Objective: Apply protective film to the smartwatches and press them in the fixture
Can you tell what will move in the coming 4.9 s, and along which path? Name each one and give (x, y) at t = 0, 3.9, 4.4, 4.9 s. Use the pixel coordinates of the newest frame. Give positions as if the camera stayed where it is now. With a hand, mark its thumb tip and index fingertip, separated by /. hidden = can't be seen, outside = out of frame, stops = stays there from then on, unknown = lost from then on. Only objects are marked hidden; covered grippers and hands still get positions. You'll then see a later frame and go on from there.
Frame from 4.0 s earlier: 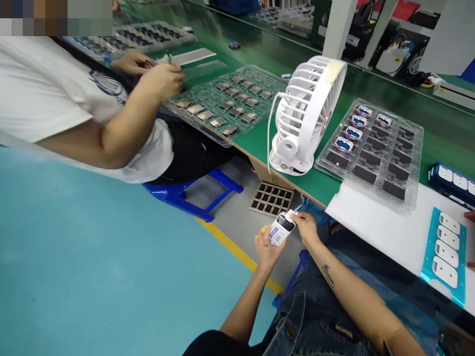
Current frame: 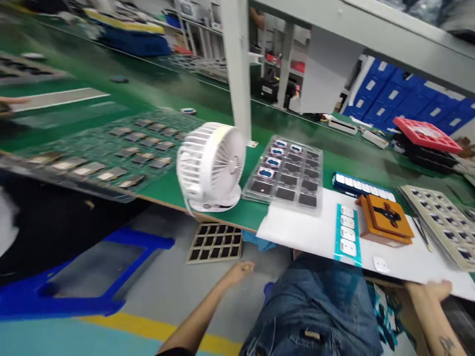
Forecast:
purple smartwatch body: (266, 173) (417, 244) (404, 243) (397, 222)
left hand: (263, 264)/(261, 267) (349, 218)/(349, 219) stops

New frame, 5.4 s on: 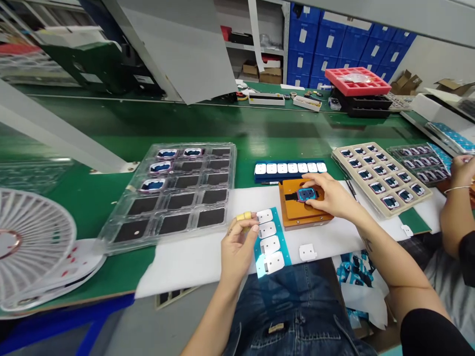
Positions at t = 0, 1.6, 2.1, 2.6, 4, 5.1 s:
purple smartwatch body: (307, 195) (292, 210) (297, 211) (293, 217) (281, 254) (262, 143)
white protective film piece: hidden (264, 239) (266, 235) (263, 240) (277, 270) (341, 206)
left hand: (257, 225)/(258, 226) (268, 239)/(275, 217) (272, 244)/(274, 219) (256, 240)/(270, 222) (285, 293)/(279, 261) (265, 168)/(255, 147)

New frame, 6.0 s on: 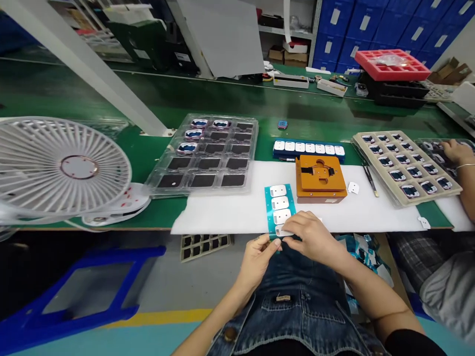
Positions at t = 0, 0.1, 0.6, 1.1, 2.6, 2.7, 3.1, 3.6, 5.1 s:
purple smartwatch body: (186, 147) (186, 147) (186, 147) (191, 144) hidden hidden (327, 171) (321, 170) (320, 172)
left hand: (281, 241)/(280, 247) (279, 239)/(280, 241) (261, 253)/(266, 250) (204, 149)/(199, 152) (292, 209)/(291, 197) (289, 208)/(290, 197) (283, 203)/(286, 195) stops
right hand: (282, 237)/(281, 235) (292, 218)/(289, 223) (322, 170)/(319, 167) (345, 171)/(341, 171) unknown

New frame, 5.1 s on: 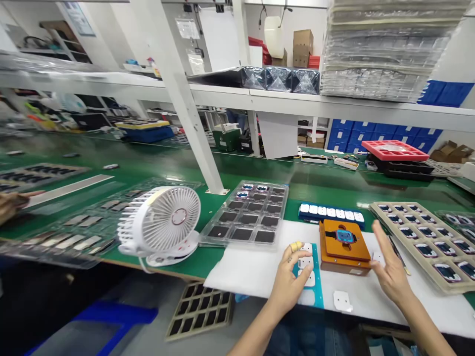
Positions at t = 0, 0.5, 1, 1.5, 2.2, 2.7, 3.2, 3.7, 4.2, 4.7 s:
purple smartwatch body: (344, 235) (348, 236) (339, 282) (333, 311) (335, 315) (327, 313) (331, 317) (313, 260) (302, 190) (302, 190)
white protective film piece: (377, 258) (377, 258) (377, 258) (377, 258) (377, 258) (377, 258) (377, 258) (379, 254) (388, 251) hidden
white protective film piece: hidden hidden (340, 282) (333, 312) (334, 316) (326, 314) (371, 282) hidden hidden hidden
left hand: (310, 265)/(312, 257) (344, 246)/(349, 235) (340, 278)/(340, 257) (332, 327)/(327, 296) (337, 337)/(331, 306) (324, 314)/(329, 299) (324, 312)/(335, 308) (318, 269)/(305, 261) (313, 242)/(311, 238) (310, 313)/(307, 318)
right hand: (365, 260)/(366, 228) (388, 254)/(381, 239) (374, 287)/(365, 276) (328, 309)/(326, 290) (335, 305)/(327, 294) (334, 318)/(331, 321) (378, 283)/(371, 288) (383, 261)/(381, 265) (398, 260)/(389, 254) outside

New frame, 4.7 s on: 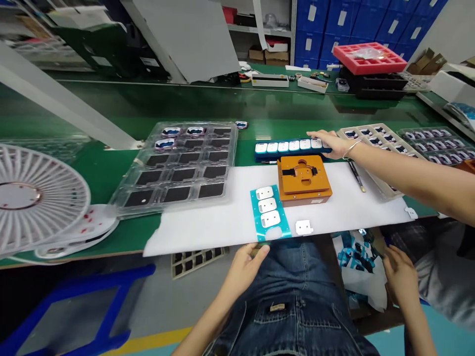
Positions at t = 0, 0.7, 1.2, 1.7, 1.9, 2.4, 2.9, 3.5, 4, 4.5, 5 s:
purple smartwatch body: (195, 130) (195, 130) (195, 130) (195, 130) (195, 130) (195, 130) (195, 130) (195, 130) (195, 130) (195, 130) (194, 120)
orange press fixture: (304, 179) (300, 178) (413, 153) (444, 150) (447, 151) (457, 156) (457, 156) hidden hidden hidden hidden
teal strip of protective films: (269, 215) (269, 223) (271, 222) (273, 221) (274, 221) (272, 221) (270, 222) (273, 182) (283, 199) (280, 204) (280, 204)
white protective film piece: (264, 193) (264, 202) (265, 201) (267, 200) (268, 199) (269, 202) (267, 202) (279, 129) (283, 161) (313, 137) (295, 152)
right hand: (385, 253)/(381, 248) (304, 202)/(301, 182) (395, 167)/(409, 154) (433, 157)/(449, 150) (434, 148)/(452, 144) (272, 248)/(267, 239) (273, 227)/(273, 229) (286, 143)/(289, 133) (286, 164)/(284, 160) (315, 131)/(314, 140) (298, 150)/(298, 140)

